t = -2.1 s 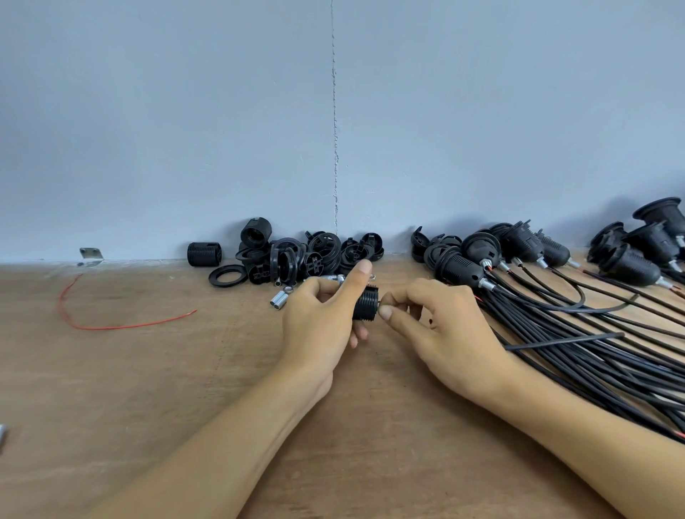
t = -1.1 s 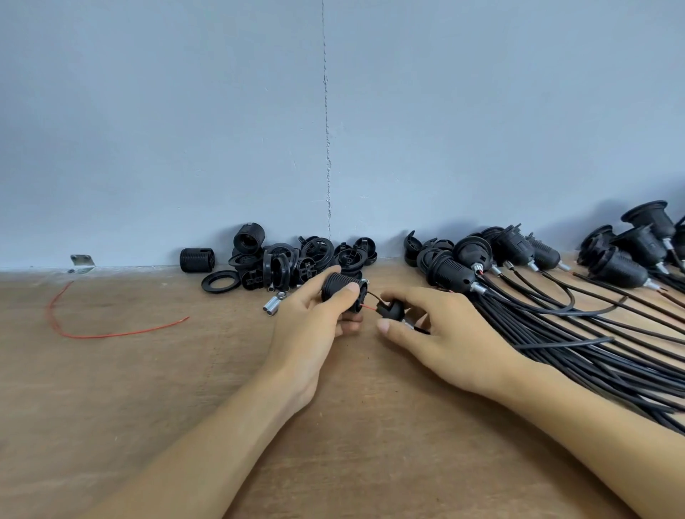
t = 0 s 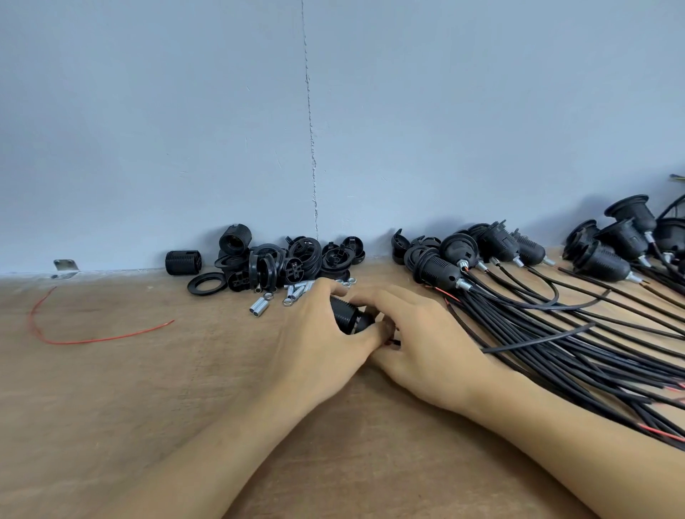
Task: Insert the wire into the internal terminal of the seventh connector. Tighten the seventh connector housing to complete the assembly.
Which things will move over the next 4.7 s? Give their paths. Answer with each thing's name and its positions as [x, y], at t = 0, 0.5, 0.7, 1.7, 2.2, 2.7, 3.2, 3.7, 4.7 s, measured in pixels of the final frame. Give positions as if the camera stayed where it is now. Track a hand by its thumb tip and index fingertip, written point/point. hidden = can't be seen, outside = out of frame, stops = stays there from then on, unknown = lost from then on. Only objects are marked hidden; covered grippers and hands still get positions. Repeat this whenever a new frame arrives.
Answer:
black threaded socket housing: [342, 315] [347, 315] [350, 316] [357, 311] [356, 315] [350, 313] [357, 314] [372, 325] [379, 345]
black socket cap with cable: [365, 321] [366, 315] [368, 316] [383, 312] [378, 315] [370, 317] [379, 313] [396, 325] [406, 340]
black flanged plastic ring: hidden hidden hidden hidden [293, 251] [300, 241] [307, 230] [372, 281] [334, 292]
left hand: [395, 323]/[356, 294] [383, 312]/[363, 304] [382, 312]/[363, 304] [364, 307]/[360, 289] [366, 320]/[357, 296] [363, 320]/[354, 311] [364, 320]/[354, 303] [383, 333]/[368, 308] [348, 300]/[351, 277]
right hand: [372, 345]/[345, 294] [375, 343]/[342, 293] [376, 342]/[344, 292] [376, 330]/[368, 296] [378, 287]/[364, 284] [311, 239]/[321, 250] [336, 236]/[337, 242] [380, 278]/[367, 285] [365, 320]/[359, 298]

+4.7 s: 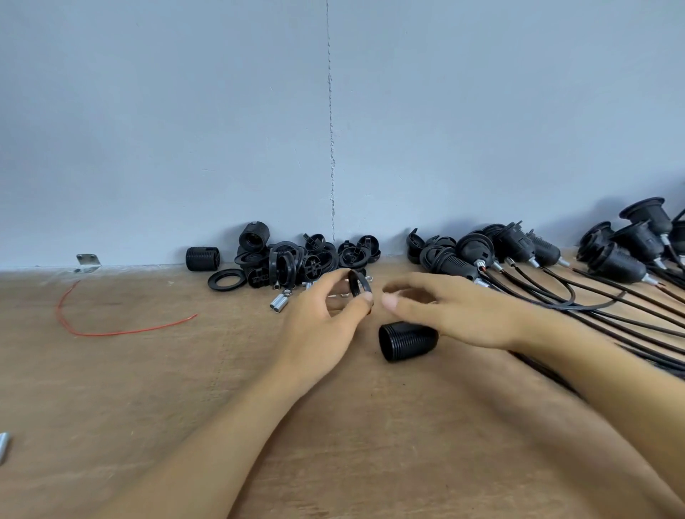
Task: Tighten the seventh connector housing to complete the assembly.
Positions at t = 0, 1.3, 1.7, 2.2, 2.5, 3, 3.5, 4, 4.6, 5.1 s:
black threaded socket housing: [401, 341] [386, 293] [394, 279] [393, 288] [394, 285] [394, 282] [395, 290] [407, 275] [390, 299] [408, 277]
black socket cap with cable: [428, 337] [410, 299] [417, 285] [414, 294] [417, 291] [418, 288] [419, 295] [428, 282] [414, 302] [427, 283]
black flanged plastic ring: [360, 289] [367, 288] [379, 270] [378, 271] [384, 272] [379, 274] [382, 284] [392, 268] [374, 297] [392, 272]
left hand: [370, 297]/[374, 275] [369, 305]/[382, 264] [385, 311]/[390, 277] [378, 270]/[401, 298] [377, 266]/[406, 292] [364, 273]/[396, 277] [370, 273]/[378, 250] [357, 272]/[369, 258] [359, 268]/[376, 267] [359, 270]/[378, 273]
right hand: [389, 316]/[380, 296] [390, 303]/[400, 304] [396, 285]/[400, 291] [388, 302]/[388, 292] [393, 296]/[392, 287] [392, 294]/[391, 283] [398, 300]/[395, 284] [406, 287]/[406, 275] [390, 309]/[396, 290] [405, 288]/[407, 277]

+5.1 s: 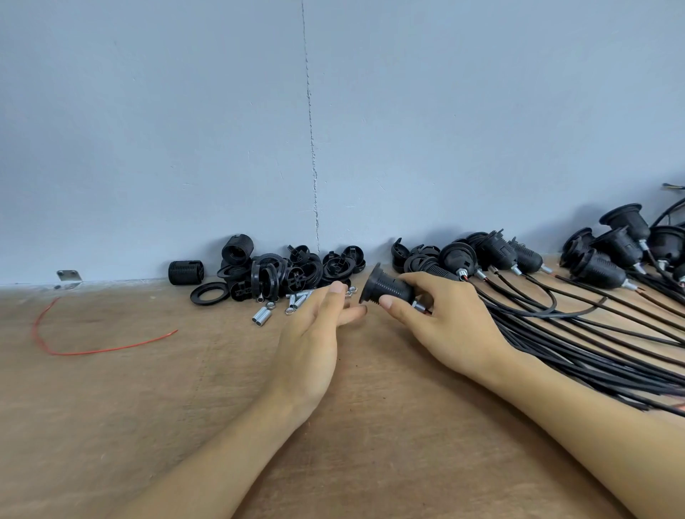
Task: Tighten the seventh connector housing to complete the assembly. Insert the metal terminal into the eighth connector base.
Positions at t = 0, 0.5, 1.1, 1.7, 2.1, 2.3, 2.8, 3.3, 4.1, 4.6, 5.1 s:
black threaded socket housing: [386, 289] [369, 307] [393, 285] [464, 237] stops
black socket cap with cable: [406, 294] [390, 312] [412, 293] [478, 248] stops
black flanged plastic ring: [370, 284] [351, 302] [378, 282] [457, 229] stops
black plastic ring: [339, 266] [339, 266] [339, 266] [339, 266] [339, 266] [339, 266] [339, 266] [336, 265] [353, 291] [345, 315] [370, 287]
black domed socket cap: hidden hidden hidden hidden hidden hidden hidden hidden [354, 290] [343, 317] [333, 314]
left hand: [336, 283]/[358, 285] [336, 278]/[372, 291] [336, 282]/[353, 355] [356, 293]/[371, 357] [359, 298]/[371, 357] [376, 313]/[371, 355] [372, 320]/[366, 344] [371, 326]/[366, 344] [361, 315]/[345, 289] [361, 327]/[350, 301] [337, 308]/[332, 295]
right hand: [385, 299]/[388, 288] [368, 323]/[364, 298] [389, 296]/[393, 278] [477, 254]/[490, 218] [418, 283]/[408, 266] [384, 317]/[373, 305] [360, 287]/[354, 269] [349, 272]/[344, 264] [365, 278]/[369, 288] [362, 301]/[353, 315] [381, 287]/[373, 286]

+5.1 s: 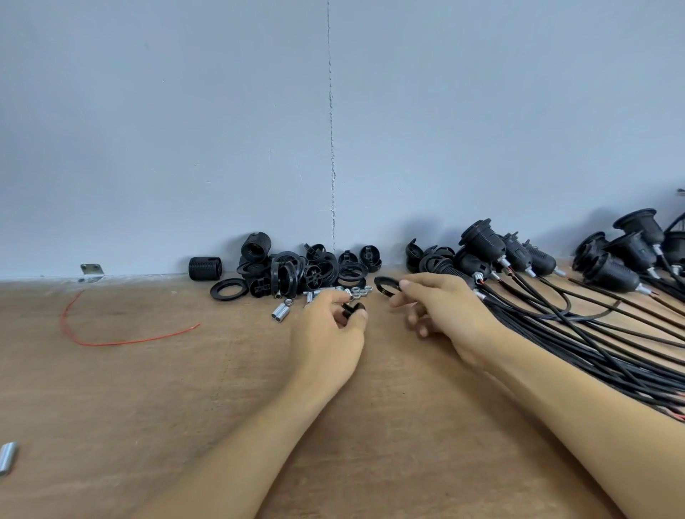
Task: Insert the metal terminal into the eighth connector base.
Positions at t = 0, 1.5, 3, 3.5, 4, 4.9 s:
threaded metal tube: hidden [358, 311] [378, 310] [375, 304] [375, 302] [386, 304]
left hand: [356, 306]/[351, 292] [337, 316]/[354, 311] [367, 314]/[368, 309] [368, 307]/[365, 294] [368, 304]/[374, 300] [374, 306]/[374, 296]
right hand: [399, 286]/[391, 285] [359, 311]/[367, 310] [379, 314]/[374, 307] [381, 301]/[379, 301] [381, 300]/[378, 301] [388, 279]/[391, 323]

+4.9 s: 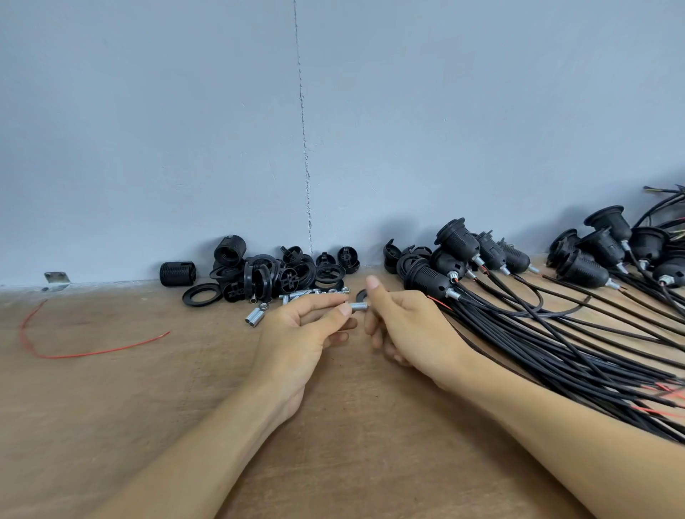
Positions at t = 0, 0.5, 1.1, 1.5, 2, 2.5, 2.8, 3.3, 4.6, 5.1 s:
black domed socket cap: hidden hidden hidden hidden hidden hidden [312, 306] [312, 317] [339, 299] [331, 296]
threaded metal tube: [359, 306] [357, 307] [360, 310] [350, 306] [350, 307] [353, 309] [353, 313] [356, 312] [356, 299] [349, 294]
left hand: [347, 308]/[347, 298] [347, 310]/[348, 298] [350, 309]/[340, 281] [348, 308]/[338, 282] [351, 311]/[342, 286] [342, 312]/[337, 286] [303, 314]/[297, 293] [322, 319]/[324, 307] [337, 310]/[349, 301] [335, 312]/[342, 305]
right hand: [360, 281]/[364, 325] [364, 278]/[362, 321] [362, 281]/[359, 315] [358, 289]/[359, 319] [355, 296]/[357, 314] [358, 308]/[359, 313] [357, 312]/[360, 313] [362, 310]/[365, 308] [360, 301]/[360, 298] [355, 299]/[354, 292]

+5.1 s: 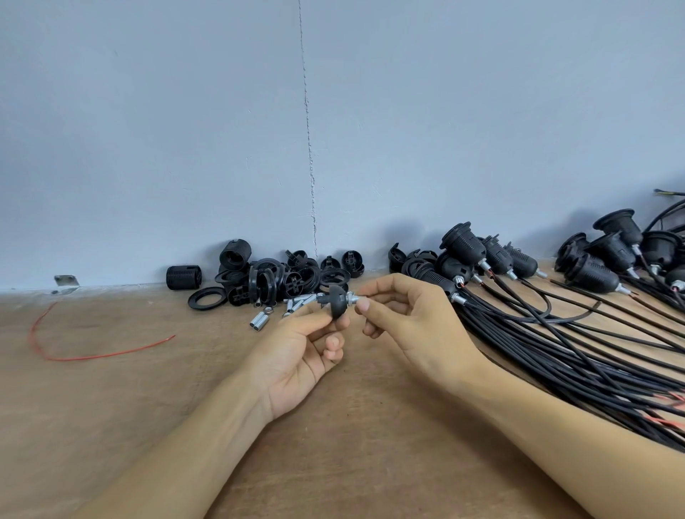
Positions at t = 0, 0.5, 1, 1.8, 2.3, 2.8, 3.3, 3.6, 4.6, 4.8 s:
black domed socket cap: [335, 301] [339, 304] [343, 307] [347, 311] [346, 306] [344, 306] [340, 306] [343, 305] [346, 309] [348, 310]
threaded metal tube: [353, 299] [355, 302] [361, 306] [358, 304] [360, 301] [357, 300] [356, 301] [355, 302] [359, 308] [365, 309]
small metal nut: [350, 299] [352, 302] [357, 305] [356, 304] [357, 301] [354, 300] [350, 300] [353, 302] [356, 308] [358, 310]
left hand: [339, 317]/[346, 310] [338, 317]/[349, 312] [341, 321]/[354, 301] [355, 301]/[362, 313] [356, 310]/[361, 306] [341, 279]/[358, 313] [343, 289]/[358, 313] [350, 307]/[355, 300] [359, 330]/[357, 298] [360, 327]/[356, 299]
right hand: [360, 303]/[358, 297] [362, 298]/[363, 309] [365, 289]/[368, 323] [362, 308]/[359, 300] [366, 300]/[364, 299] [361, 304]/[360, 298] [361, 304]/[357, 296] [362, 300]/[359, 301] [366, 293]/[371, 318] [374, 283]/[376, 314]

